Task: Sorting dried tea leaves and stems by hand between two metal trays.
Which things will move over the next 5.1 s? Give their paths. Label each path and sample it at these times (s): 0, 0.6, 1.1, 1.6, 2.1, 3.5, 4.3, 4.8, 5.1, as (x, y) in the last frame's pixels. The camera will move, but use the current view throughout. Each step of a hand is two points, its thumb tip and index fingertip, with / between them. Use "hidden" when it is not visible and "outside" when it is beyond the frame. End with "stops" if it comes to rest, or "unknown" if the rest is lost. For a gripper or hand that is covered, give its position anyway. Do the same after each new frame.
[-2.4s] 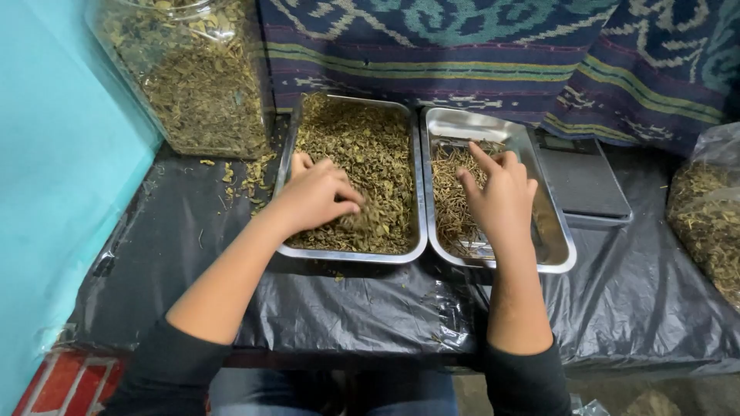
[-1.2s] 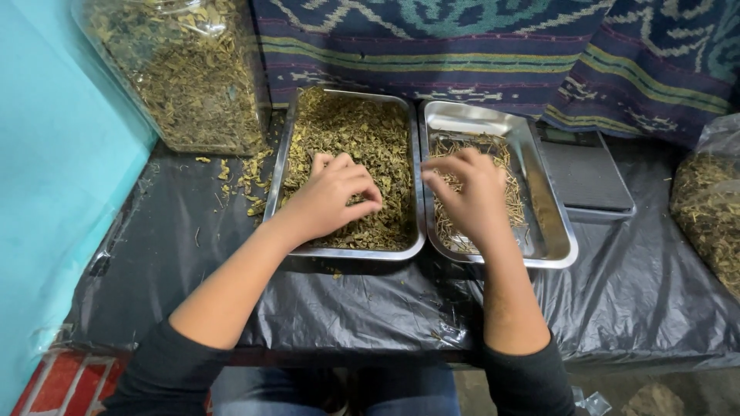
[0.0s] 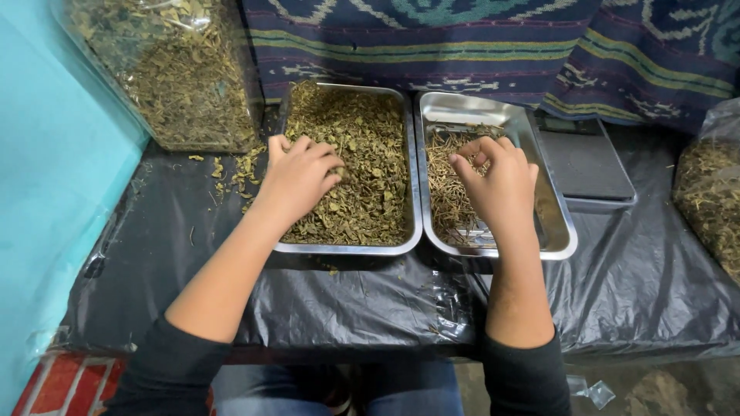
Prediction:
small dried tea leaf piece: hidden hidden hidden hidden hidden hidden (377, 148) (417, 163) hidden
left hand: (340, 176)/(340, 166) (368, 215)/(365, 203) (370, 201)/(377, 194) (367, 213)/(362, 215) (355, 185)/(349, 180) (391, 162)/(391, 156) (378, 156)/(380, 134) (414, 155)/(410, 135) (326, 151)/(330, 137)
right hand: (453, 162)/(461, 161) (447, 164)/(452, 163) (444, 163)/(448, 161) (442, 163)/(443, 162) (449, 161)/(450, 159) (449, 162)/(449, 160) (449, 161)/(448, 159) (418, 173)/(423, 168) (410, 191)/(410, 186)

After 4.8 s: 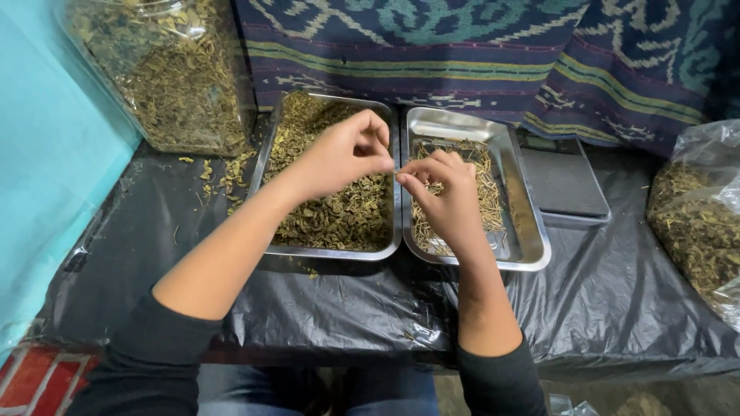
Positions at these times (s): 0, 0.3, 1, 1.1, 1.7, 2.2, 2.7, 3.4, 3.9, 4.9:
thin dried tea stem: hidden hidden hidden hidden hidden hidden hidden (354, 188) (372, 187) hidden
left hand: (392, 162)/(388, 144) (312, 157)/(316, 144) (343, 181)/(346, 175) (362, 213)/(359, 185) (341, 191)/(347, 185) (354, 211)/(355, 202) (325, 161)/(337, 159) (349, 188)/(349, 189) (366, 190)/(368, 166) (342, 198)/(339, 197)
right hand: (395, 179)/(400, 175) (388, 197)/(389, 192) (397, 185)/(393, 179) (397, 184)/(392, 177) (402, 182)/(397, 175) (400, 182)/(396, 175) (403, 180)/(399, 175) (401, 183)/(396, 178) (377, 191)/(376, 186) (458, 169)/(463, 156)

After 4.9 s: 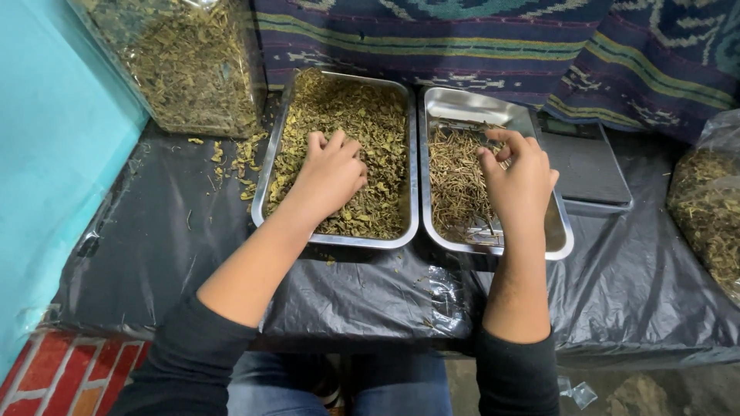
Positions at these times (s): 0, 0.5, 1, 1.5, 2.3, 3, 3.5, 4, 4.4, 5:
left hand: (358, 182)/(355, 181) (351, 159)/(362, 159) (355, 172)/(361, 173) (377, 160)/(381, 157) (389, 171)/(392, 163) (329, 146)/(334, 133) (361, 132)/(377, 123) (293, 117)/(306, 112) (382, 184)/(384, 179) (292, 131)/(305, 120)
right hand: (481, 153)/(487, 139) (476, 151)/(483, 140) (470, 153)/(476, 140) (442, 157)/(441, 144) (395, 173)/(399, 165) (493, 164)/(494, 143) (464, 164)/(470, 131) (464, 162)/(460, 143) (448, 165)/(445, 149) (448, 163)/(443, 149)

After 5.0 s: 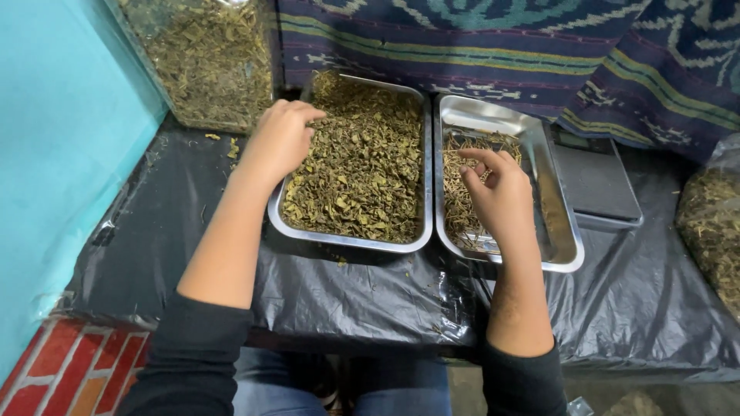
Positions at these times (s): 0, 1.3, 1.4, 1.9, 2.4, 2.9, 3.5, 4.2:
thin dried tea stem: hidden hidden hidden (336, 203) (382, 183) hidden hidden hidden
small dried tea leaf piece: hidden hidden hidden hidden hidden hidden (344, 185) (375, 169)
left hand: (311, 132)/(324, 122) (328, 210)/(331, 204) (331, 206)/(330, 203) (333, 206)/(331, 204) (385, 180)/(380, 178) (312, 189)/(324, 167) (343, 185)/(341, 188) (378, 171)/(373, 156)
right hand: (464, 172)/(461, 158) (458, 173)/(456, 155) (460, 173)/(457, 156) (458, 172)/(457, 155) (383, 200)/(379, 186) (489, 184)/(493, 153) (461, 171)/(465, 151) (394, 185)/(389, 165)

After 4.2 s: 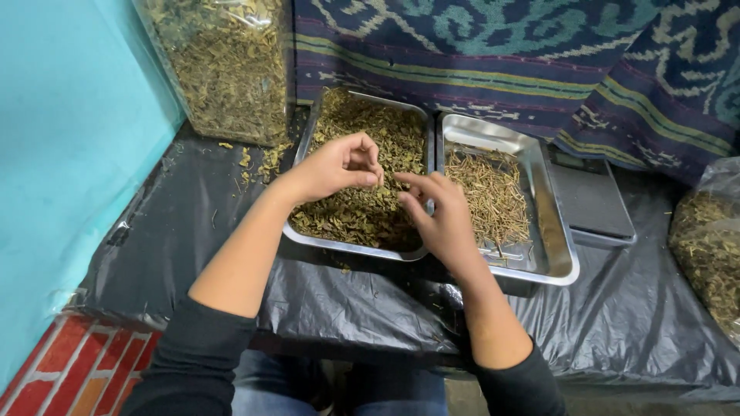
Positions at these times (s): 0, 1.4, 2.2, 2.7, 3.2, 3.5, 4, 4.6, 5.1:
handful of dried tea leaves: hidden hidden (362, 213) (376, 194) (377, 174) hidden hidden hidden hidden
left hand: (383, 181)/(379, 168) (349, 146)/(353, 139) (318, 236)/(340, 194) (366, 207)/(359, 174) (352, 143)/(368, 132) (369, 222)/(389, 207) (359, 161)/(366, 154) (344, 187)/(346, 187) (350, 178)/(346, 178)
right hand: (398, 195)/(394, 176) (413, 190)/(413, 177) (395, 213)/(389, 201) (382, 230)/(382, 228) (435, 196)/(409, 159) (466, 180)/(452, 152) (470, 169)/(458, 152) (468, 170)/(460, 153) (459, 171)/(454, 155)

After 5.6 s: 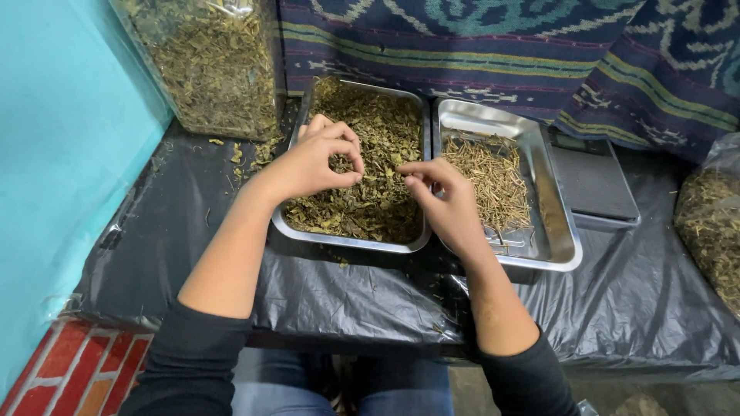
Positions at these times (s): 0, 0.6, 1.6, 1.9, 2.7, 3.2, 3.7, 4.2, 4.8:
left hand: (361, 181)/(358, 178) (334, 188)/(332, 185) (309, 196)/(323, 172) (324, 188)/(341, 173) (319, 191)/(319, 185) (349, 166)/(347, 163) (308, 156)/(318, 147) (333, 176)/(361, 173) (351, 208)/(358, 220)

